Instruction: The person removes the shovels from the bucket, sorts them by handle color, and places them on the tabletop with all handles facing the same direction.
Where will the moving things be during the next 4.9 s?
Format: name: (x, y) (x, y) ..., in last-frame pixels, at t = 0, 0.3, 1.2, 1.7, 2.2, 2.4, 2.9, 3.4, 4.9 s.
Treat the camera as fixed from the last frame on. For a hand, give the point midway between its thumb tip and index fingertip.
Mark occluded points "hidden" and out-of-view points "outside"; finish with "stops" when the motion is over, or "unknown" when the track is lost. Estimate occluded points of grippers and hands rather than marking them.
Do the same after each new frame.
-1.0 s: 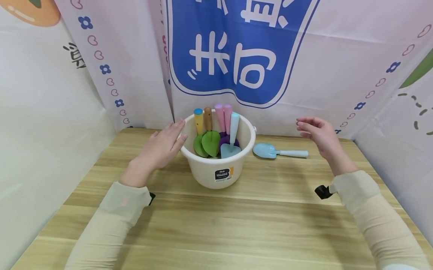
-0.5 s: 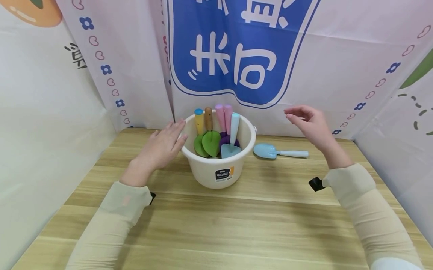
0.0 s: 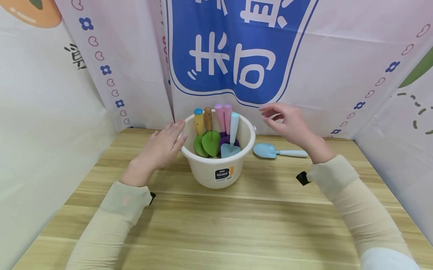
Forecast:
light blue pointed shovel: (233, 140) (233, 140) (233, 140) (232, 141) (231, 143) (230, 143) (229, 144) (229, 144) (231, 125)
right hand: (255, 116) (242, 120) (230, 118) (228, 118) (225, 120) (223, 122) (220, 124) (219, 126) (242, 106)

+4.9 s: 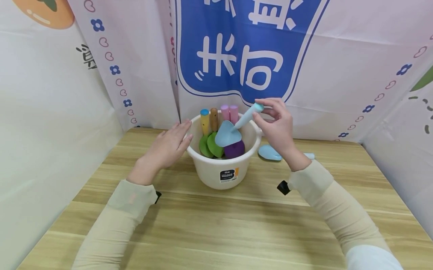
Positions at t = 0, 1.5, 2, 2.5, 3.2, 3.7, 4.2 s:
light blue pointed shovel: (237, 126) (275, 109) (300, 107) (320, 110) (335, 124) (348, 135) (358, 145)
right hand: (249, 108) (305, 92) (335, 93) (359, 97) (372, 113) (382, 127) (388, 138)

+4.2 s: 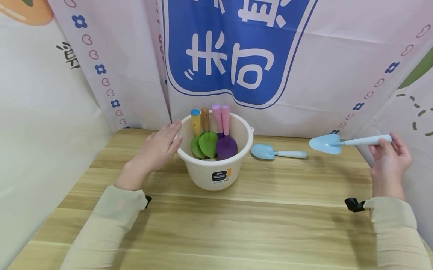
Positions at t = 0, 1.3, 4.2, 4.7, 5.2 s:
light blue pointed shovel: (348, 143) (344, 157) (340, 160) stops
right hand: (377, 135) (365, 153) (367, 149) (361, 132) (346, 118)

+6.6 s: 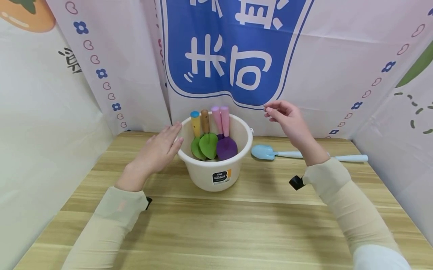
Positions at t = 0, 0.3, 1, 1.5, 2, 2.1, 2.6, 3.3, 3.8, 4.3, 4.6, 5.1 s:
purple shovel with pink handle: (226, 134) (226, 134) (226, 134) (226, 134) (227, 135) (227, 134) (228, 136) (229, 139) (229, 137) (230, 130) (231, 127) (237, 124)
right hand: (259, 108) (246, 108) (222, 112) (219, 112) (217, 113) (218, 113) (220, 115) (220, 120) (223, 118) (234, 110) (240, 107) (254, 104)

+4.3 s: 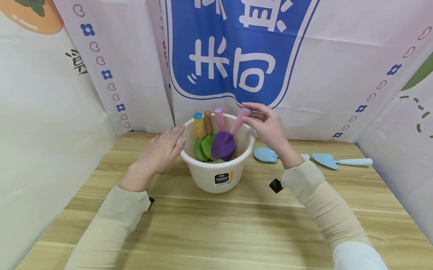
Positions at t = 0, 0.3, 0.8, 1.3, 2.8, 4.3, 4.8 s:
purple shovel with pink handle: (233, 131) (234, 129) (240, 125) (250, 123) (292, 126) (291, 165) (284, 176)
right hand: (237, 112) (243, 109) (257, 106) (273, 105) (324, 117) (315, 158) (306, 167)

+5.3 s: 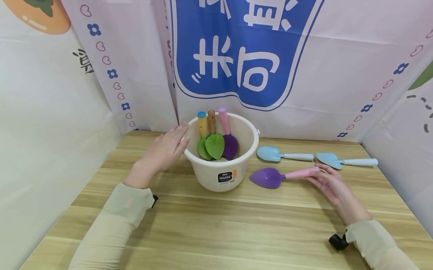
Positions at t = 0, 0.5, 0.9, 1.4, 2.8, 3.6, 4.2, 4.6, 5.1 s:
right hand: (308, 168) (304, 177) (301, 179) (300, 178) (298, 153) (261, 134) (232, 124) (223, 118) (218, 116)

